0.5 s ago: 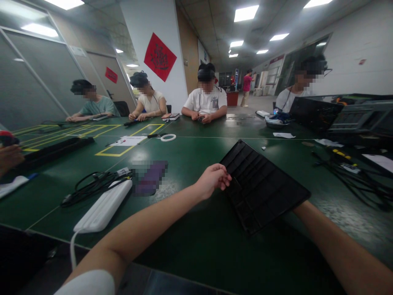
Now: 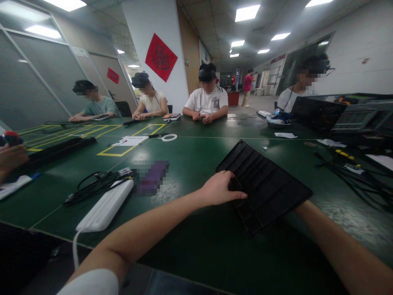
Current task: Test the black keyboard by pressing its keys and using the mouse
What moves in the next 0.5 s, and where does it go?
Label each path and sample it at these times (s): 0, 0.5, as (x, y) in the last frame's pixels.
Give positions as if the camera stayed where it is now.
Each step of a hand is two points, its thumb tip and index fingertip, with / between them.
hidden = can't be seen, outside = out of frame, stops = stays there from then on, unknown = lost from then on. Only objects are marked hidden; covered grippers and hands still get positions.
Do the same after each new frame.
black keyboard with ribbed back: (261, 187) (244, 169)
left hand: (248, 198)/(237, 180) (234, 173)/(222, 168)

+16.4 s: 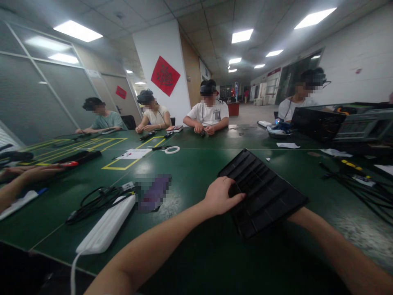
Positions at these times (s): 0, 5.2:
black keyboard with ribbed back: (260, 193) (250, 187)

